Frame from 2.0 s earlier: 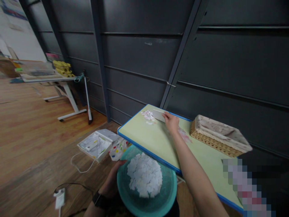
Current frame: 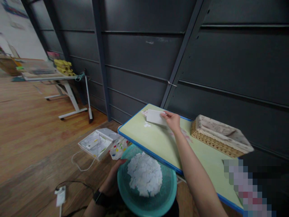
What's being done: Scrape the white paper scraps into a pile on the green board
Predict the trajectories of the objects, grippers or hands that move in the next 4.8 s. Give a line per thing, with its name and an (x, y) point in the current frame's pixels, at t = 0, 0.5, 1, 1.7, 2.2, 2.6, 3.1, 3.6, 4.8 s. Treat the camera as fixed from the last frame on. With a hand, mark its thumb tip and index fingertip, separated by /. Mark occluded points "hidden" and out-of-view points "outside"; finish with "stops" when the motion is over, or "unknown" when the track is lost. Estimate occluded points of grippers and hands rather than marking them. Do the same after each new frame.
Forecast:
white plastic scraper: (156, 117) (156, 118) (160, 118) (158, 119) (159, 121) (157, 119) (155, 123) (149, 120) (144, 134)
teal plastic bowl of white scraps: (147, 180) (147, 180) (147, 180) (147, 180) (147, 179) (145, 179) (145, 179) (145, 178) (141, 173)
left hand: (128, 160)/(129, 165) (127, 160)/(129, 165) (128, 161)/(130, 162) (128, 162)/(129, 165) (128, 160)/(129, 164) (127, 160)/(128, 164) (127, 160)/(128, 164) (126, 159)/(128, 164) (122, 158)/(124, 160)
right hand: (162, 114)/(162, 113) (162, 114)/(163, 113) (166, 114)/(166, 113) (164, 114)/(165, 113) (164, 115)/(164, 114) (163, 115)/(163, 114) (160, 117)/(160, 116) (155, 118)/(156, 116) (150, 134)/(152, 130)

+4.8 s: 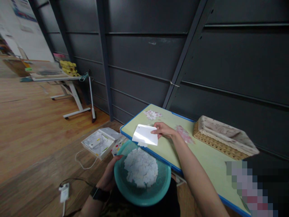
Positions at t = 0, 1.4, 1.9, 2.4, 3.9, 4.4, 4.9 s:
white plastic scraper: (145, 134) (155, 130) (155, 133) (161, 117) (163, 127) (140, 121) (155, 124)
teal plastic bowl of white scraps: (142, 172) (142, 173) (142, 172) (144, 174) (144, 175) (146, 179) (146, 182)
left hand: (124, 157)/(126, 159) (124, 157)/(126, 160) (124, 157)/(125, 159) (126, 157)/(128, 154) (126, 157)/(128, 157) (131, 161)/(135, 159) (133, 170)/(136, 169)
right hand: (152, 134)/(154, 130) (160, 126)/(162, 125) (160, 131)/(163, 129) (166, 115)/(168, 116) (168, 125)/(169, 124) (144, 130)/(143, 126) (154, 132)/(153, 126)

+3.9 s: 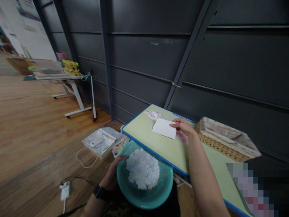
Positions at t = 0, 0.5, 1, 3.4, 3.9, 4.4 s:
white plastic scraper: (164, 128) (141, 121) (156, 124) (182, 126) (169, 128) (166, 118)
teal plastic bowl of white scraps: (145, 174) (147, 179) (147, 182) hidden (154, 186) (154, 186)
left hand: (127, 157)/(129, 156) (132, 161)/(136, 159) (134, 169)/(136, 169) unknown
right hand: (169, 126)/(171, 125) (145, 130)/(144, 126) (156, 132)/(154, 126) (184, 125)/(184, 125) (175, 129)/(174, 127) (171, 118)/(171, 115)

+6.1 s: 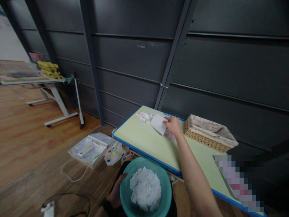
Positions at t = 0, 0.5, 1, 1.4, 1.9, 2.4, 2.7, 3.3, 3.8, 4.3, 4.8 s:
white plastic scraper: (158, 124) (158, 122) (156, 121) (154, 122) (150, 126) (142, 140) (144, 127) (154, 119) stops
teal plastic bowl of white scraps: (146, 189) (146, 189) (146, 189) (140, 178) (137, 174) (136, 174) (136, 173) (136, 176) (137, 176) stops
left hand: (129, 175)/(136, 175) (129, 175)/(136, 176) (128, 175)/(135, 176) (123, 166)/(125, 165) (118, 163)/(120, 166) (116, 162)/(119, 166) (115, 163)/(117, 166) (117, 164)/(117, 166) (117, 164)/(119, 165) stops
right hand: (165, 122)/(162, 120) (164, 121)/(162, 117) (162, 121)/(160, 118) (161, 122)/(158, 119) (156, 125)/(154, 123) (149, 139)/(146, 137) (153, 124)/(151, 124) (160, 120)/(159, 117) (161, 119)/(160, 116) (160, 121)/(157, 117) (162, 119)/(161, 116)

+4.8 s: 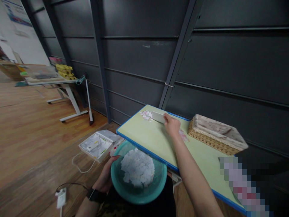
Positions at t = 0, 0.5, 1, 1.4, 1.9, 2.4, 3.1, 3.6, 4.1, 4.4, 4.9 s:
white plastic scraper: (158, 118) (158, 118) (158, 118) (158, 119) (154, 123) (150, 129) (147, 136) (158, 117) (158, 118) (154, 118) (154, 118)
right hand: (165, 118)/(164, 115) (165, 118)/(164, 115) (166, 118)/(165, 115) (165, 118)/(164, 116) (161, 120)/(160, 119) (155, 126)/(155, 126) (153, 133)/(150, 131) (164, 117)/(164, 116) (164, 118)/(164, 116) (160, 119)/(159, 118) (160, 119)/(160, 118)

